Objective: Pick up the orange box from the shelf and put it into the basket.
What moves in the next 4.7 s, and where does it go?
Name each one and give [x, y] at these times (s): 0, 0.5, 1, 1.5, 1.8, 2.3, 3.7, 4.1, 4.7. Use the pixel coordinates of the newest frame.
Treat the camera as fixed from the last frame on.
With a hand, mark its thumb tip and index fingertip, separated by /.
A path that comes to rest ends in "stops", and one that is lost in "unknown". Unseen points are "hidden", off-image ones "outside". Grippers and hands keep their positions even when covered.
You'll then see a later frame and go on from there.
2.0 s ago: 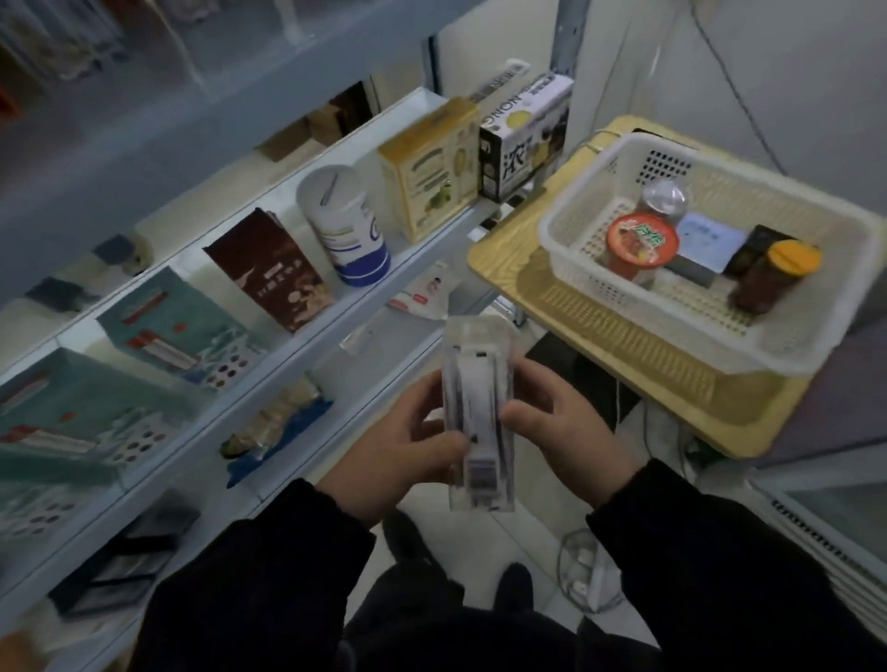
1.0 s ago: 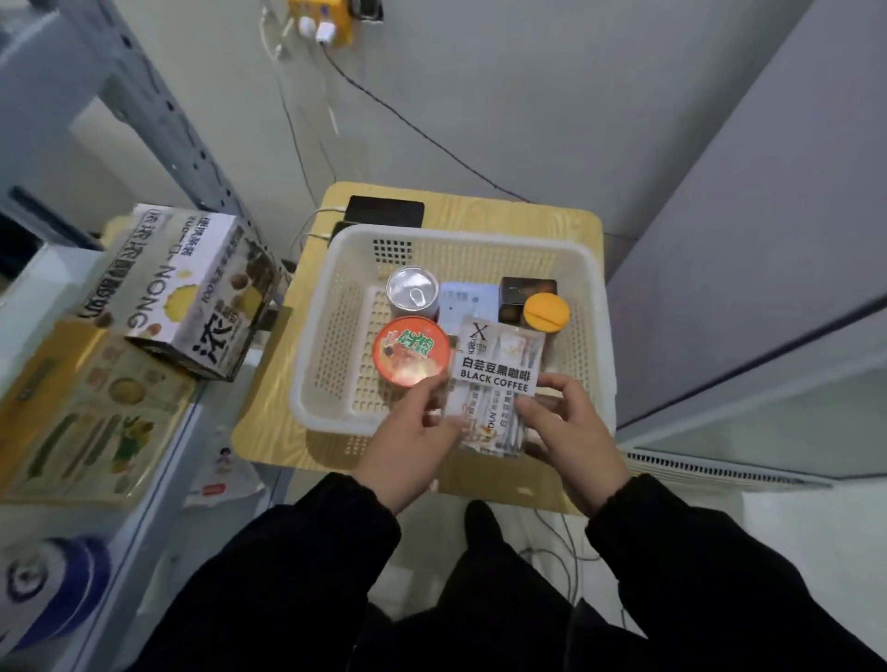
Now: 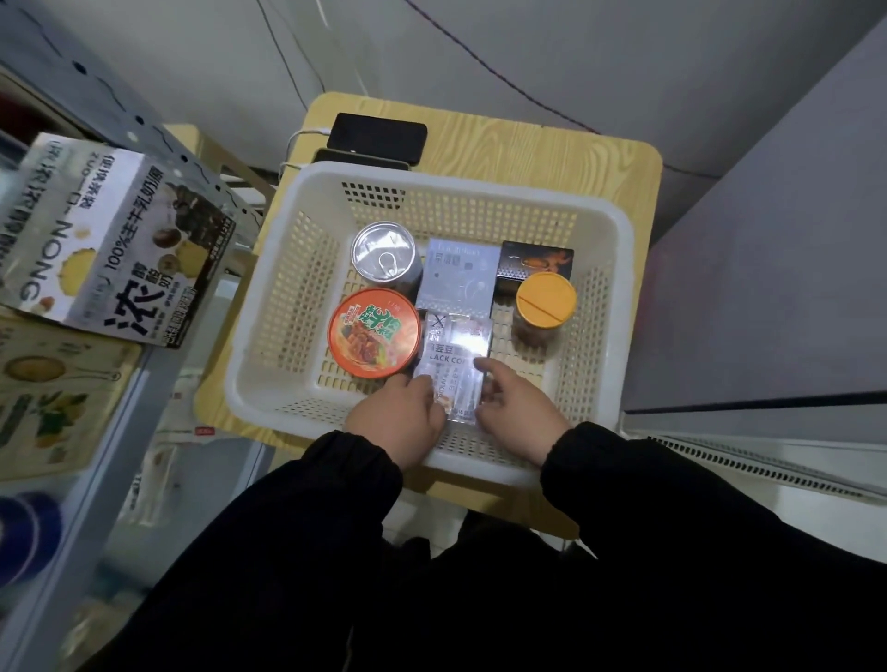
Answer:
transparent black coffee package: [453, 364] [431, 378] [431, 378] hidden hidden hidden hidden hidden hidden
left hand: [437, 400]/[430, 393] [370, 438]/[356, 395] outside unknown
right hand: [481, 403]/[475, 351] [420, 412]/[408, 363] outside unknown

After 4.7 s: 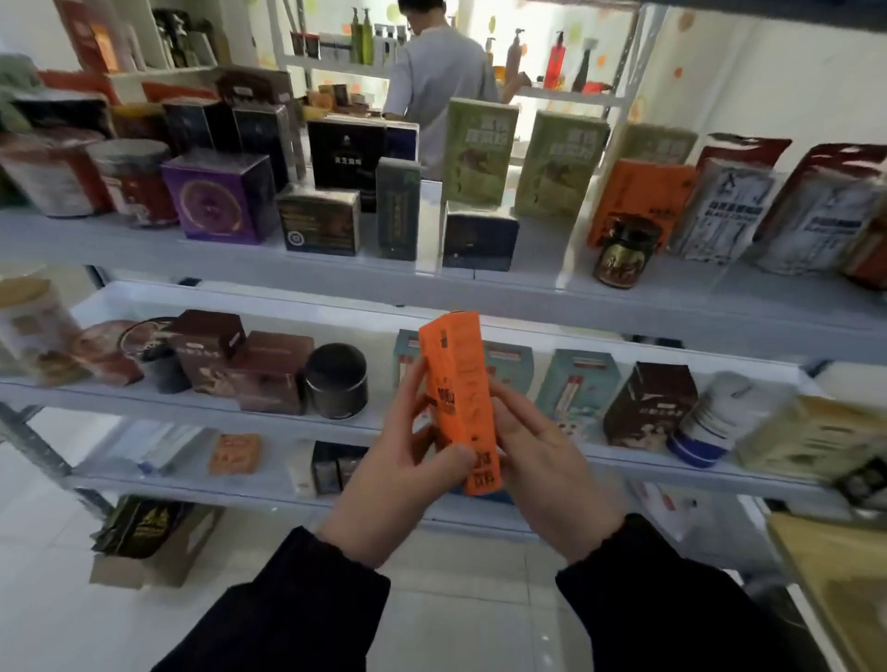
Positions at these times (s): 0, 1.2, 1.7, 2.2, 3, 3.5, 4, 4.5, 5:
orange Caffè Americano box: [460, 402] [430, 407] [473, 400] [532, 361] [658, 134] [574, 174] [563, 188] [573, 190] [566, 185]
orange Caffè Americano box: [644, 204] [644, 204] [644, 204] [644, 204] [644, 204] [644, 204] [652, 200] [707, 152] [826, 172]
left hand: [474, 455]/[442, 350] [441, 474]/[404, 351] [445, 423]/[448, 404] [500, 380]/[503, 370] [616, 125]/[623, 66] [556, 145]/[555, 146] [564, 162]/[581, 137] [567, 181]/[582, 133] [809, 181]/[792, 135]
right hand: [473, 398]/[459, 377] [456, 430]/[445, 410] [518, 422]/[526, 384] [589, 383]/[578, 345] [650, 177]/[679, 133] [655, 177]/[648, 136] [673, 184]/[651, 156] [723, 159]/[717, 121] [843, 173]/[841, 127]

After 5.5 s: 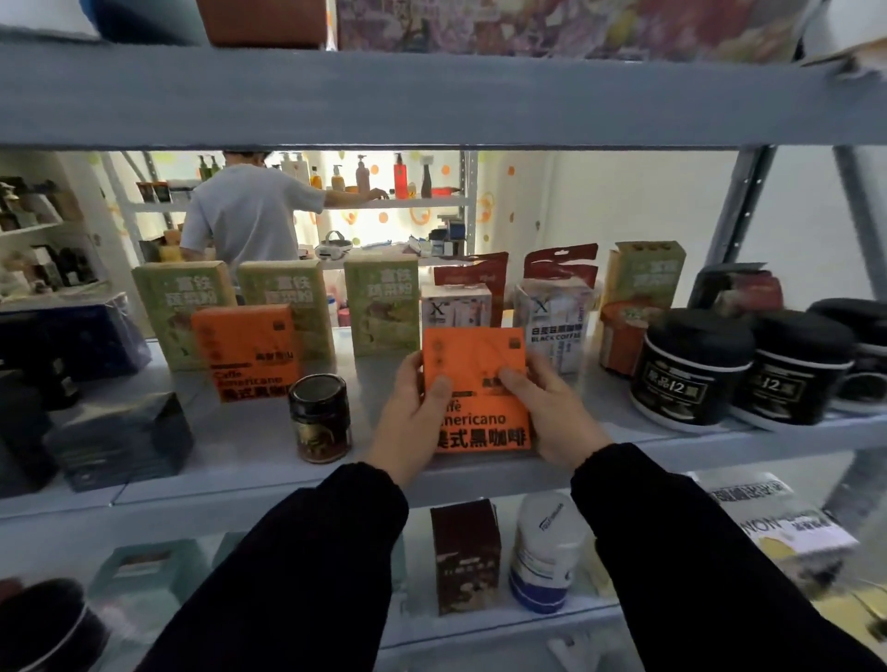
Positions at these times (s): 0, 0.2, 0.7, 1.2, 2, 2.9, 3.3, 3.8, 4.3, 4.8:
orange Caffè Americano box: [475, 389] [485, 385] [478, 399] [472, 390] [489, 398] [485, 394] [473, 393] [462, 387] [383, 370] [366, 350]
left hand: [448, 373]/[432, 348] [463, 397]/[441, 353] [493, 427]/[455, 359] [458, 399]/[458, 373] [463, 404]/[448, 379] [486, 423]/[466, 356] [442, 418]/[464, 383] [425, 379]/[417, 322] [370, 324]/[379, 315] [349, 309]/[367, 291]
right hand: [498, 370]/[496, 359] [515, 361]/[510, 356] [501, 396]/[491, 350] [481, 392]/[500, 357] [537, 359]/[507, 365] [526, 383]/[501, 334] [471, 403]/[498, 349] [477, 393]/[499, 353] [423, 380]/[431, 352] [455, 365]/[455, 346]

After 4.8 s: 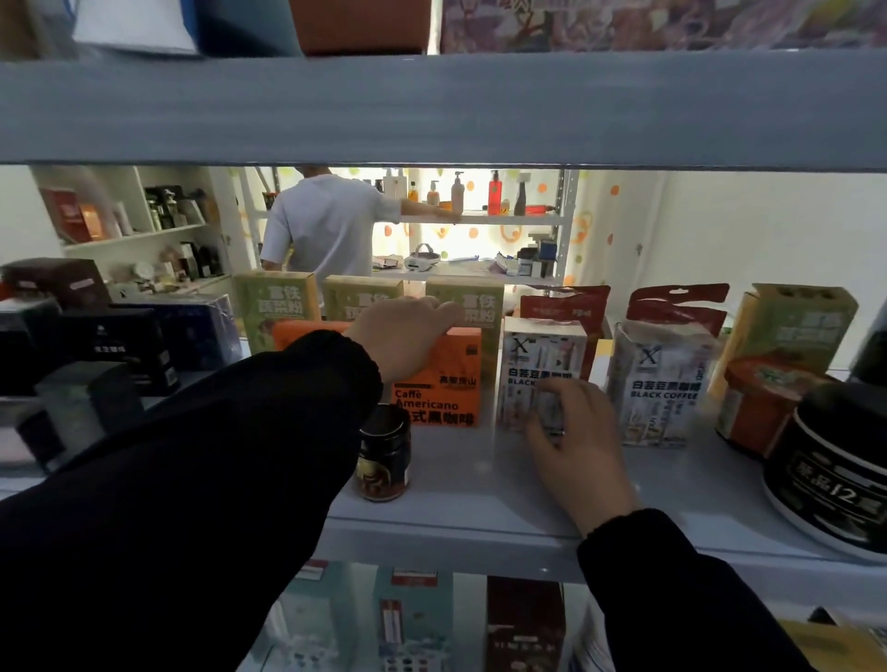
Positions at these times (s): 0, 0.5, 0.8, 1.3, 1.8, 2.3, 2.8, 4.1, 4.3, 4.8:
transparent black coffee package: [541, 371] [541, 371] [541, 371] [541, 371] [507, 377] [528, 393] [520, 398] [555, 403] [542, 407] [532, 415]
left hand: [425, 335]/[446, 317] [467, 364]/[467, 330] [520, 480]/[512, 443] [519, 498]/[507, 457] [512, 496]/[507, 459] [517, 501]/[506, 461] [543, 476]/[516, 408] [512, 423]/[502, 402] [525, 421]/[503, 390] [550, 476]/[514, 391]
right hand: [535, 415]/[536, 390] [532, 419]/[538, 388] [549, 407]/[556, 376] [537, 391]/[584, 326] [526, 378]/[559, 342] [561, 420]/[581, 393] [564, 396]/[572, 394] [547, 418]/[565, 383] [562, 415]/[556, 405] [546, 444]/[546, 421]

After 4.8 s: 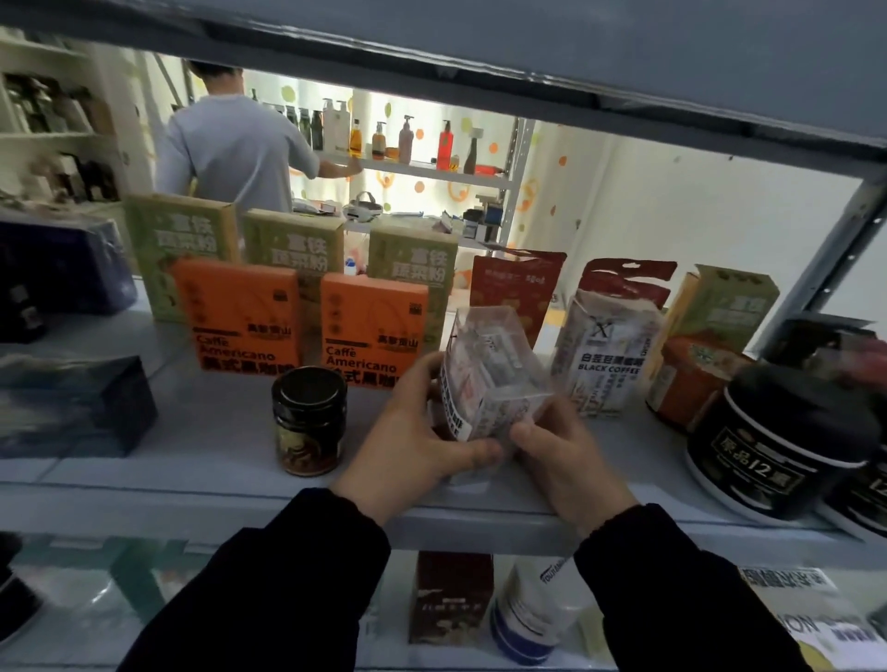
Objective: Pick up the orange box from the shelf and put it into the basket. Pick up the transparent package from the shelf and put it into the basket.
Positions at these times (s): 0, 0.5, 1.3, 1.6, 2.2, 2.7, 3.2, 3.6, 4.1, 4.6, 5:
transparent black coffee package: [491, 388] [500, 398] [508, 383] [517, 392] outside outside outside outside outside outside outside
left hand: [498, 449]/[466, 358] [517, 445]/[473, 349] [445, 386]/[443, 383] [477, 403]/[465, 391] outside outside outside outside outside outside outside
right hand: [500, 418]/[495, 391] [516, 407]/[509, 369] [517, 382]/[544, 368] [556, 399]/[568, 390] outside outside outside outside outside outside outside

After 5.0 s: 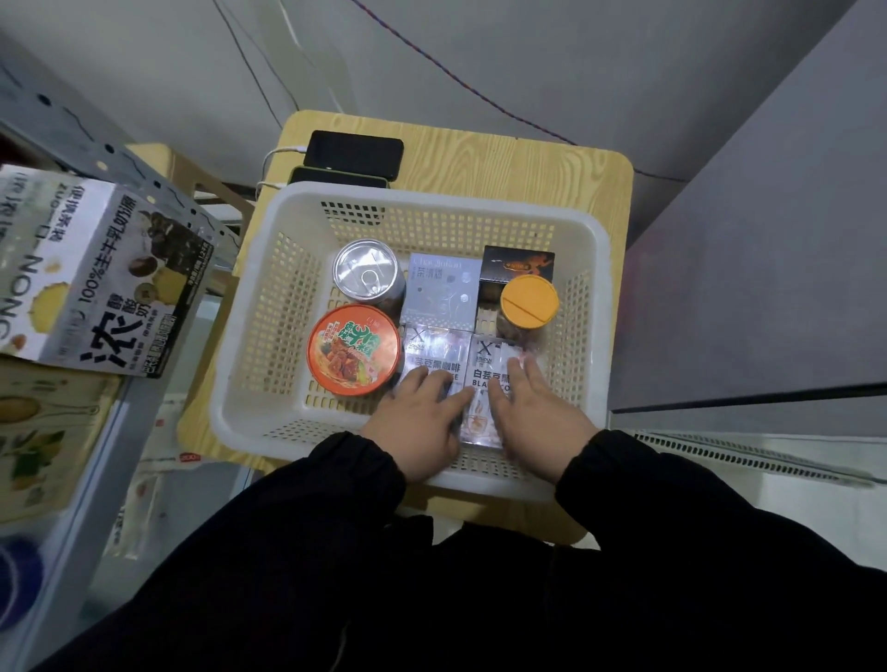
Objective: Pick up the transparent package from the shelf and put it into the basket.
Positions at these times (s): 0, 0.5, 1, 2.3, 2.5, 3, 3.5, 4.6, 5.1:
left hand: [452, 425]/[467, 381] [452, 434]/[450, 407] outside unknown
right hand: [514, 407]/[494, 360] [478, 426]/[475, 383] [19, 600]/outside unknown

